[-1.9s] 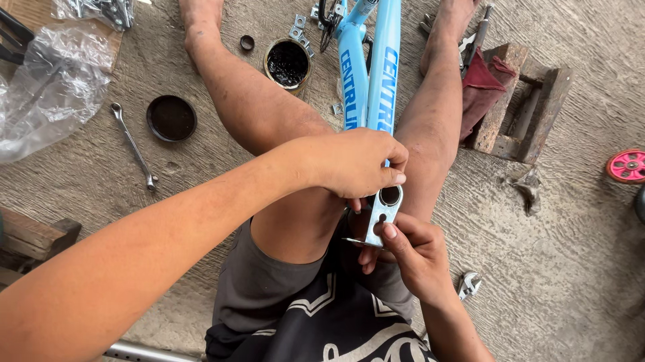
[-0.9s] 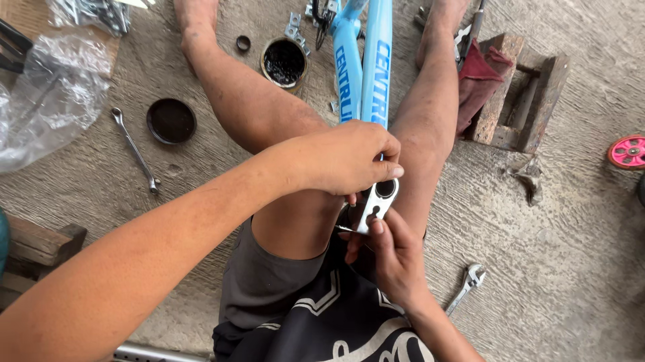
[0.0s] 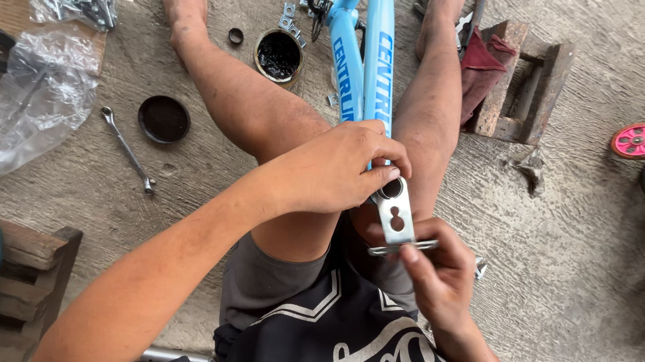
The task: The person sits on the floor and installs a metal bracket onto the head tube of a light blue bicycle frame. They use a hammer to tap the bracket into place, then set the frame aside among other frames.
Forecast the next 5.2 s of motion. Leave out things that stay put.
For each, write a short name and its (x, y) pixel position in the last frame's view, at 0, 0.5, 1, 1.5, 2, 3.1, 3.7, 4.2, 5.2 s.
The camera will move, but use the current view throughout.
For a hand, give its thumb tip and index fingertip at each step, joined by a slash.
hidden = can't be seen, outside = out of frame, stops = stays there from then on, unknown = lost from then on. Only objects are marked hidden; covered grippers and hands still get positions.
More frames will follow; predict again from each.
silver metal bracket: (396, 217) (395, 198) (439, 215) (388, 216) (393, 217) (394, 214) (379, 223) (377, 224) (383, 225)
left hand: (394, 175)/(402, 177) (393, 161)/(399, 153) (403, 161)/(384, 165) (404, 171)/(404, 177) (403, 165)/(395, 181) (406, 166)/(400, 181) (394, 172)/(398, 188) (389, 172)/(393, 192) (391, 175)/(396, 193)
right hand: (406, 243)/(401, 243) (425, 244)/(414, 227) (449, 239)/(450, 239) (388, 243)/(383, 242) (384, 241)/(382, 234) (397, 242)/(389, 234) (367, 256)/(368, 250) (370, 248)/(368, 248) (379, 261)/(376, 257)

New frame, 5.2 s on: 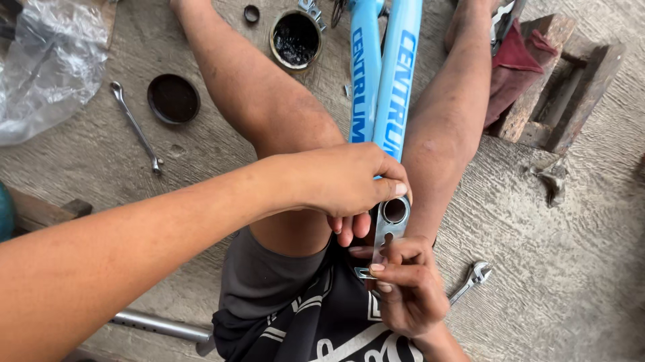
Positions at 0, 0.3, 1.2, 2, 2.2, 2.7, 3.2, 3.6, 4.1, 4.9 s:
silver metal bracket: (388, 235) (384, 234) (375, 233) (375, 233) (371, 233) (375, 235) (368, 234) (375, 230) (378, 230) (384, 230)
left hand: (402, 186)/(405, 203) (397, 184)/(400, 202) (393, 186)/(393, 202) (390, 186)/(393, 202) (383, 191)/(397, 204) (390, 191)/(395, 205) (392, 190)/(393, 205) (391, 185)/(402, 202) (379, 193)/(404, 184) (379, 242)/(397, 170)
right hand: (380, 271)/(378, 268) (376, 270)/(376, 267) (370, 277)/(365, 269) (365, 278)/(359, 267) (360, 270)/(358, 267) (372, 278)/(362, 269) (358, 280)/(351, 270) (370, 276)/(363, 262) (406, 224)/(412, 212) (407, 215)/(413, 209)

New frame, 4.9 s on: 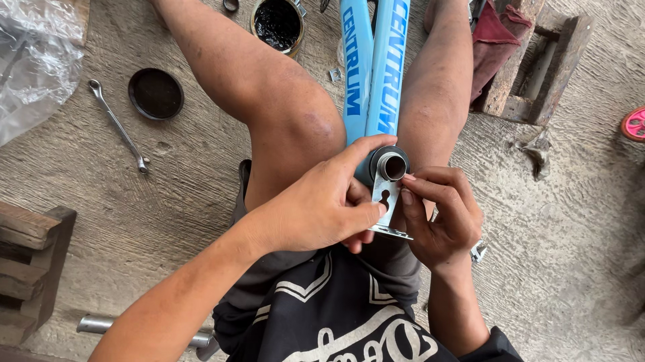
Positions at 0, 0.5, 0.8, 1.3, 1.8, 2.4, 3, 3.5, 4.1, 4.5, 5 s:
light blue bicycle frame: (381, 55) (380, 56) (380, 56) (384, 56) (372, 33) (335, 24) (318, 38) (329, 11) (344, 40) (338, 38) (337, 37)
silver metal bracket: (385, 200) (387, 200) (385, 197) (378, 191) (374, 179) (340, 213) (313, 219) (264, 165) (271, 196) (265, 201) (269, 211)
black headset locknut: (231, 4) (231, 4) (231, 4) (231, 4) (231, 4) (234, 18) (238, 37) (275, 86) (295, 154) (299, 150) (297, 156)
left hand: (382, 210)/(392, 140) (384, 210)/(398, 145) (381, 201)/(392, 139) (315, 182)/(313, 128) (46, 162)/(21, 118) (251, 22)/outside (244, 44)/(239, 22) (280, 116)/(279, 70) (292, 181)/(287, 133) (297, 176)/(279, 136) (292, 177)/(309, 136)
right hand: (406, 186)/(411, 178) (407, 184)/(411, 176) (409, 188)/(412, 176) (401, 192)/(421, 152) (391, 169)/(376, 122) (332, 195)/(349, 156) (314, 209)/(328, 152) (282, 163)/(287, 119) (291, 177)/(300, 131) (293, 173)/(303, 120) (289, 180)/(307, 116)

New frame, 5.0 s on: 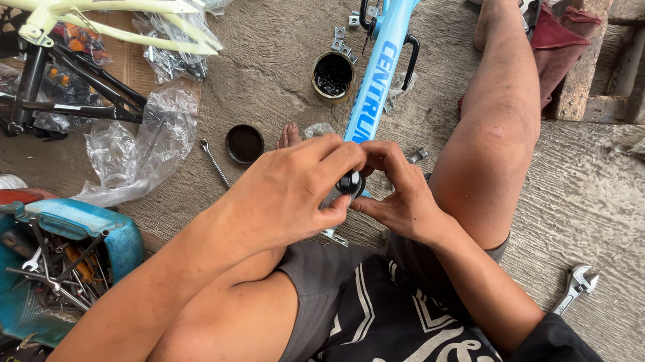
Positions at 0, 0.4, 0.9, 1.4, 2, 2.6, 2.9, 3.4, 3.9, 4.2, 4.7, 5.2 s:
black headset locknut: (349, 183) (344, 182) (353, 182) (352, 185) (353, 189) (362, 185) (361, 180) (362, 183) (360, 184) (362, 183) (358, 190) (359, 183)
left hand: (346, 200)/(357, 165) (343, 204)/(332, 178) (353, 206)/(345, 168) (350, 209)/(356, 164) (351, 204)/(353, 168) (341, 188)/(341, 167) (367, 194)/(336, 163) (368, 201)/(341, 169) (359, 202)/(338, 171) (362, 200)/(338, 171) (349, 205)/(361, 167) (359, 201)/(342, 163)

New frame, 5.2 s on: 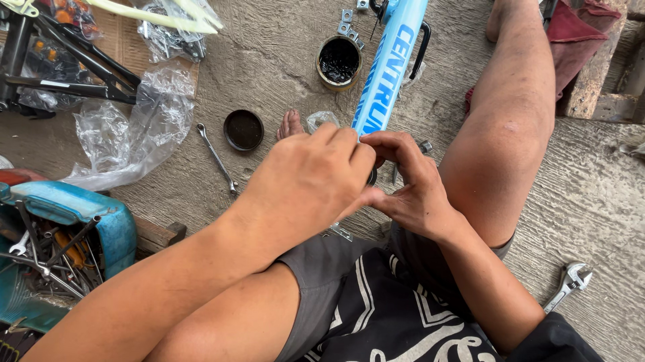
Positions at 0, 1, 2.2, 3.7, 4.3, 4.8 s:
silver metal bracket: (340, 230) (346, 233) (356, 234) (346, 232) stops
left hand: (368, 194)/(352, 153) (373, 191)/(350, 160) (356, 193)/(368, 169) (358, 195)/(349, 157) (382, 194)/(347, 153) (380, 190)/(362, 143)

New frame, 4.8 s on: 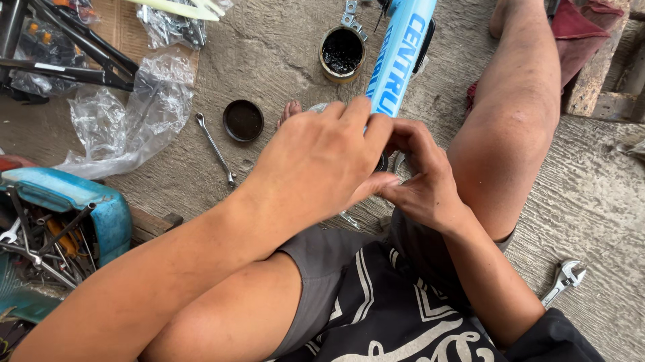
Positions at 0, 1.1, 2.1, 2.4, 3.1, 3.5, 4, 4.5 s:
light blue bicycle frame: (401, 56) (405, 65) (410, 65) (407, 67) (413, 65) (411, 64) (405, 58) (318, 39)
silver metal bracket: (348, 218) (371, 184) (395, 204) (387, 177) (376, 177) (376, 183) (306, 200) (219, 160)
black headset locknut: (381, 163) (390, 158) (413, 145) (407, 141) (388, 150) (344, 140) (290, 128) (236, 116)
left hand: (384, 179)/(368, 132) (375, 202)/(354, 202) (399, 186)/(382, 200) (397, 183)/(384, 190) (393, 185)/(372, 196) (392, 188)/(378, 194) (299, 183)/(304, 191) (227, 147)/(234, 136)
right hand: (365, 182)/(381, 126) (397, 192)/(387, 134) (386, 173)/(433, 154) (400, 182)/(405, 136) (388, 180)/(408, 137) (383, 172)/(414, 140) (337, 168)/(365, 147) (531, 275)/(568, 292)

